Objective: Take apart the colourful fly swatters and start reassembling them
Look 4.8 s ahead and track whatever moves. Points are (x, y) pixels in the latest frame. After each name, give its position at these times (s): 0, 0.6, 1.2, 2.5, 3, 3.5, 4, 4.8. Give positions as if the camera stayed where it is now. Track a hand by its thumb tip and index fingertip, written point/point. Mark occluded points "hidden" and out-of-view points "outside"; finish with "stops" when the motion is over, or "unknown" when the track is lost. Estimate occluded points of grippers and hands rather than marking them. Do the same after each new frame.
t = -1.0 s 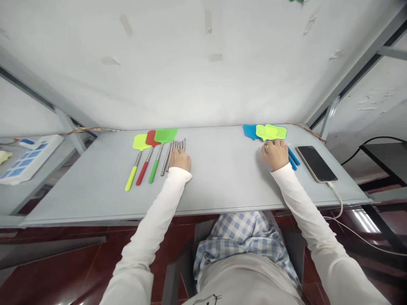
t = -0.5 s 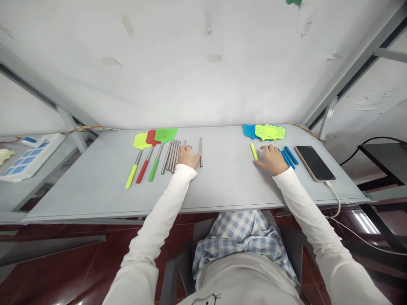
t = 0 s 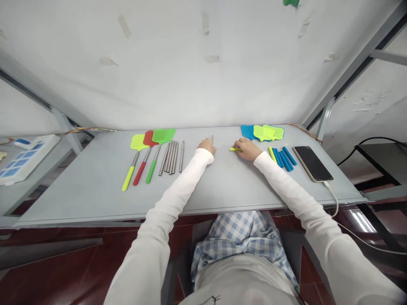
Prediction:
metal telescopic rod: (212, 144) (211, 143) (215, 141) (227, 147) stops
yellow handle grip: (235, 150) (234, 147) (232, 145) (196, 155) hidden hidden hidden hidden
yellow fly swatter head: (264, 132) (264, 132) (264, 132) (248, 123) (253, 130) stops
left hand: (215, 150)/(214, 145) (211, 141)/(206, 140) (225, 142)/(220, 142) (221, 150)/(223, 147) stops
right hand: (237, 151)/(234, 149) (236, 147)/(232, 146) (233, 147)/(229, 144) (258, 125)/(253, 130) (244, 136)/(246, 134) (246, 134)/(245, 134) (245, 134)/(245, 134) (241, 138)/(240, 139)

